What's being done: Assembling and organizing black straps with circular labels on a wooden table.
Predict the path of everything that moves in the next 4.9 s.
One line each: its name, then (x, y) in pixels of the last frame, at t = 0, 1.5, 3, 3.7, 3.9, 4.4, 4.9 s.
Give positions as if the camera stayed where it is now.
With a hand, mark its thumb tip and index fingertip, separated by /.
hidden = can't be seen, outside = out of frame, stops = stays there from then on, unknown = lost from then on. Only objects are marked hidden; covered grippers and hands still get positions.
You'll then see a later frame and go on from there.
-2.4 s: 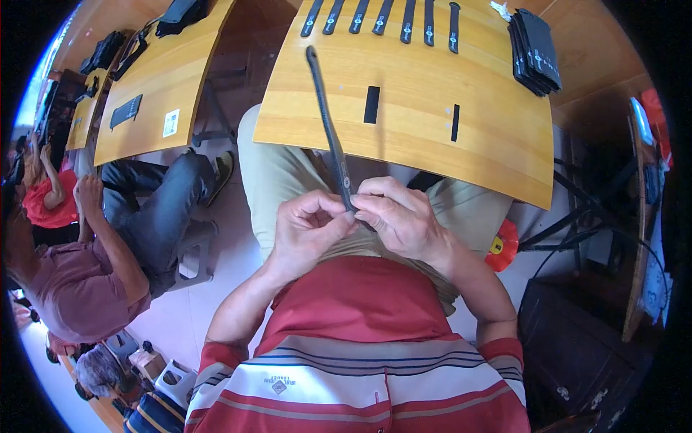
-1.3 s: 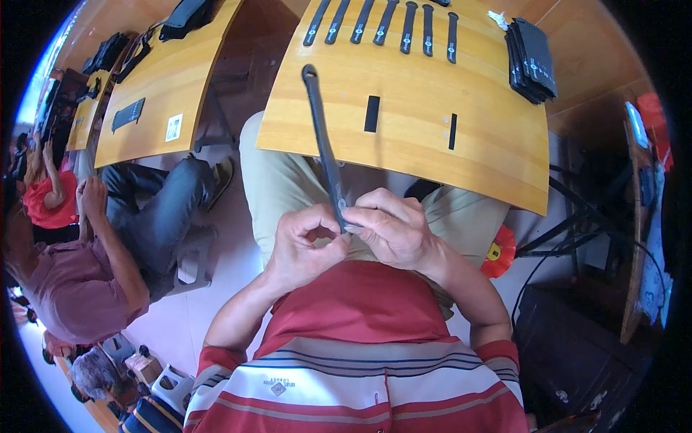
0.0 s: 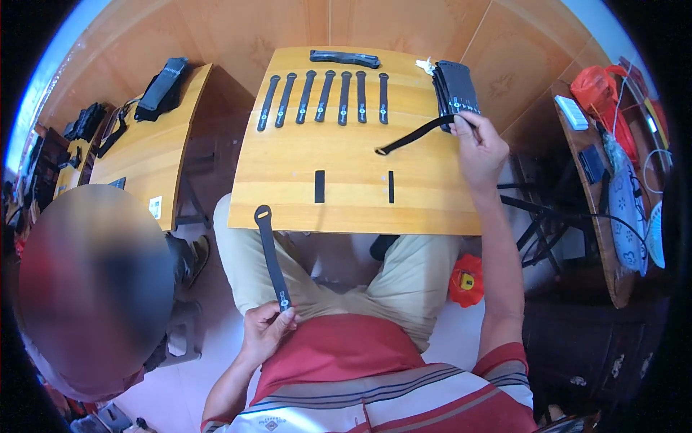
black strap with round label: (271, 258) (287, 246) (305, 224) (412, 224) (411, 236) (418, 200) (417, 184)
black strap with round label: (416, 133) (408, 108) stops
left hand: (291, 312)/(295, 309) (303, 302)/(309, 298) (319, 284)/(324, 280) (301, 156)/(306, 138) (303, 155)/(307, 142) (307, 149)/(307, 137) (316, 160)/(316, 149)
right hand: (456, 121)/(459, 115) (407, 142)/(411, 134) (313, 252)/(308, 242) (405, 242)/(399, 239) (404, 253)/(399, 252) (414, 215)/(404, 213) (414, 199)/(407, 200)

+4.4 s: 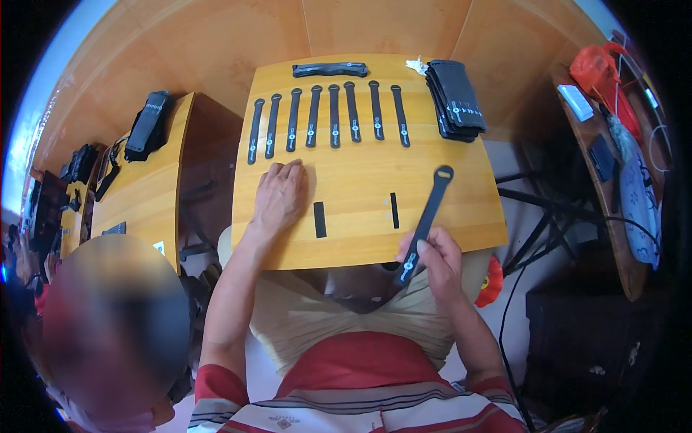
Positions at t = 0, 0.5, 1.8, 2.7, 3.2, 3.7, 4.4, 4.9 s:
black strap with round label: (425, 225) (422, 208) (311, 246) (292, 259) (293, 259) (303, 262) (301, 257) (303, 254)
left hand: (303, 178)/(301, 164) (313, 191)/(312, 179) (339, 307)/(335, 301) (334, 316)/(331, 310) stops
right hand: (422, 243)/(411, 240) (420, 224)/(413, 225) (351, 288)/(345, 279) (347, 316)/(341, 308) (348, 312)/(341, 304) (336, 298)/(334, 284) stops

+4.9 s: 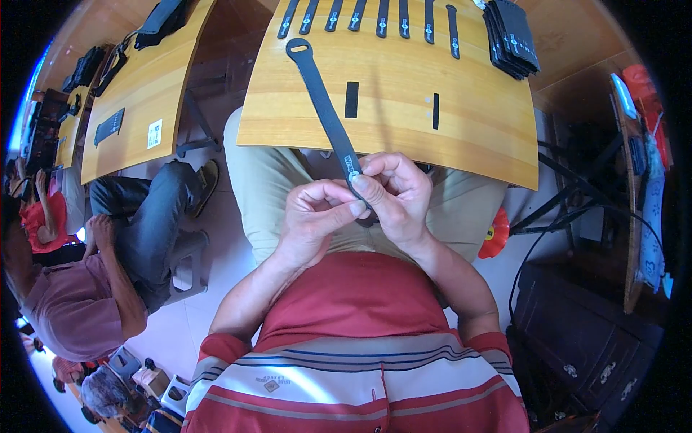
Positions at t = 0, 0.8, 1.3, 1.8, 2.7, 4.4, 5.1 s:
black strap with round label: (331, 123) (338, 121) (339, 122) (339, 126) (347, 123) (328, 139) (295, 146)
right hand: (358, 180)/(365, 170) (360, 176)/(367, 170) (361, 178)/(369, 170) (361, 181)/(369, 173) (364, 179)/(370, 173) (359, 181)/(358, 188) (362, 203)/(355, 189)

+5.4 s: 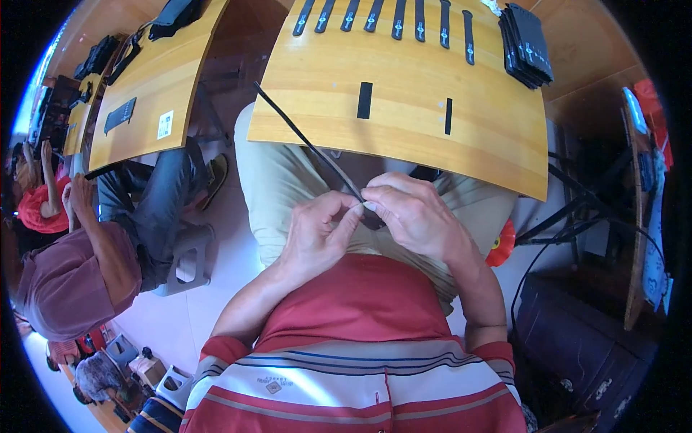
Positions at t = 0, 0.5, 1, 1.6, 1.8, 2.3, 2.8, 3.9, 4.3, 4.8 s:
black strap with round label: (308, 144) (312, 148) (318, 146) (307, 162) (308, 152) (316, 147) (336, 147) (350, 140) (340, 137) (365, 142)
left hand: (359, 209)/(356, 210) (364, 212)/(360, 212) (362, 216)/(359, 215) (361, 217)/(359, 213) (358, 215)/(355, 214) (361, 222)/(357, 218) (367, 228)/(364, 227) (356, 226)/(347, 222) (350, 228)/(347, 220) (355, 229)/(352, 224)
right hand: (374, 206)/(367, 194) (376, 210)/(372, 201) (374, 215)/(373, 206) (372, 213)/(368, 202) (371, 214)/(369, 201) (374, 220)/(370, 210) (384, 228)/(380, 222) (372, 232)/(376, 226) stops

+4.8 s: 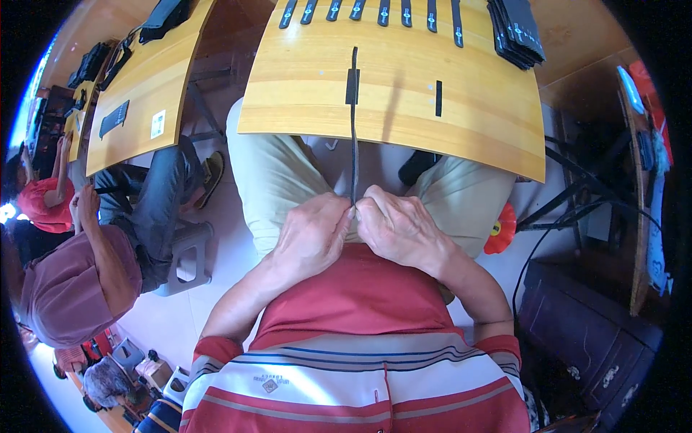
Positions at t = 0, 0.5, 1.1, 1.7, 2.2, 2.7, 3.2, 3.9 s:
black strap with round label: (354, 128) (372, 150) (326, 134) (290, 160) (316, 145) (221, 199) (219, 206) (235, 188)
black strap with round label: hidden hidden hidden hidden hidden (595, 69) (562, 105) (499, 104)
left hand: (348, 215)/(345, 211) (347, 227)/(341, 224) (350, 226)/(349, 223) (346, 232)/(343, 228) (341, 230)/(329, 231) (195, 252)/(202, 265) (195, 224)/(205, 239) (212, 209)/(219, 227)
right hand: (363, 215)/(370, 213) (367, 228)/(372, 223) (363, 221)/(365, 211) (357, 216)/(361, 210) (343, 227)/(346, 219) (609, 119)/(599, 117) (577, 153)/(575, 154) (510, 156)/(511, 150)

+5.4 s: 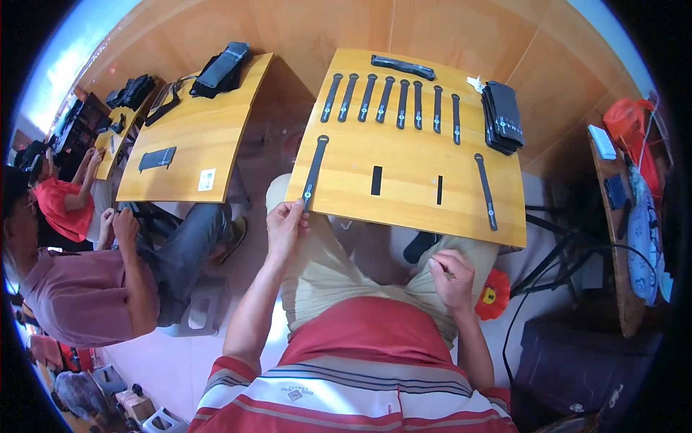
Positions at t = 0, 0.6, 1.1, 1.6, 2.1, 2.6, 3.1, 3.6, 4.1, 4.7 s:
black strap with round label: (486, 192) (486, 192) (486, 192) (486, 192) (486, 192) (486, 192) (486, 192) (486, 192) (484, 181) (487, 177)
left hand: (299, 199)/(302, 209) (293, 210)/(287, 213) (293, 224)/(289, 225) (293, 225)/(288, 228) (292, 231)/(288, 233) (291, 232)/(288, 236) (287, 230)/(285, 232) (282, 216)/(289, 225) (290, 200)/(298, 211) (295, 208)/(299, 217)
right hand: (432, 261)/(435, 257) (440, 256)/(442, 252) (464, 244)/(465, 239) (509, 236)/(512, 229) (507, 244)/(510, 237) (527, 248)/(528, 242) (526, 244)/(527, 240) (501, 239)/(504, 234) (479, 222)/(486, 212) (480, 217)/(487, 208)

